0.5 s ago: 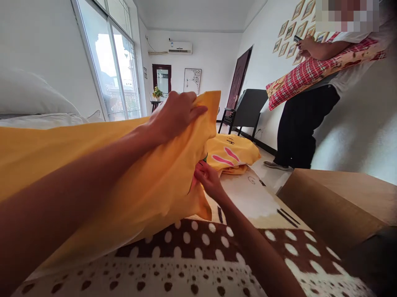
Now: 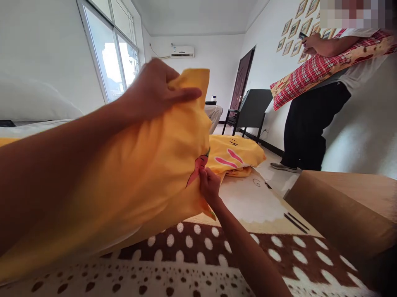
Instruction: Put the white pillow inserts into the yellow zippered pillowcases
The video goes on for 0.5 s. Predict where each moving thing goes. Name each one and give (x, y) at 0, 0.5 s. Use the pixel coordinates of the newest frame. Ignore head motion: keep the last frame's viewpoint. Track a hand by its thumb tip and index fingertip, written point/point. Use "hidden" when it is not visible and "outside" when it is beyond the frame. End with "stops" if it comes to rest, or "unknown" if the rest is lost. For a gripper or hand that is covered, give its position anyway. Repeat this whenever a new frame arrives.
yellow zippered pillowcase: (127, 181) (117, 159)
left hand: (199, 91)/(158, 88) (158, 24)/(136, 48)
right hand: (202, 170)/(203, 182) (192, 180)/(188, 182)

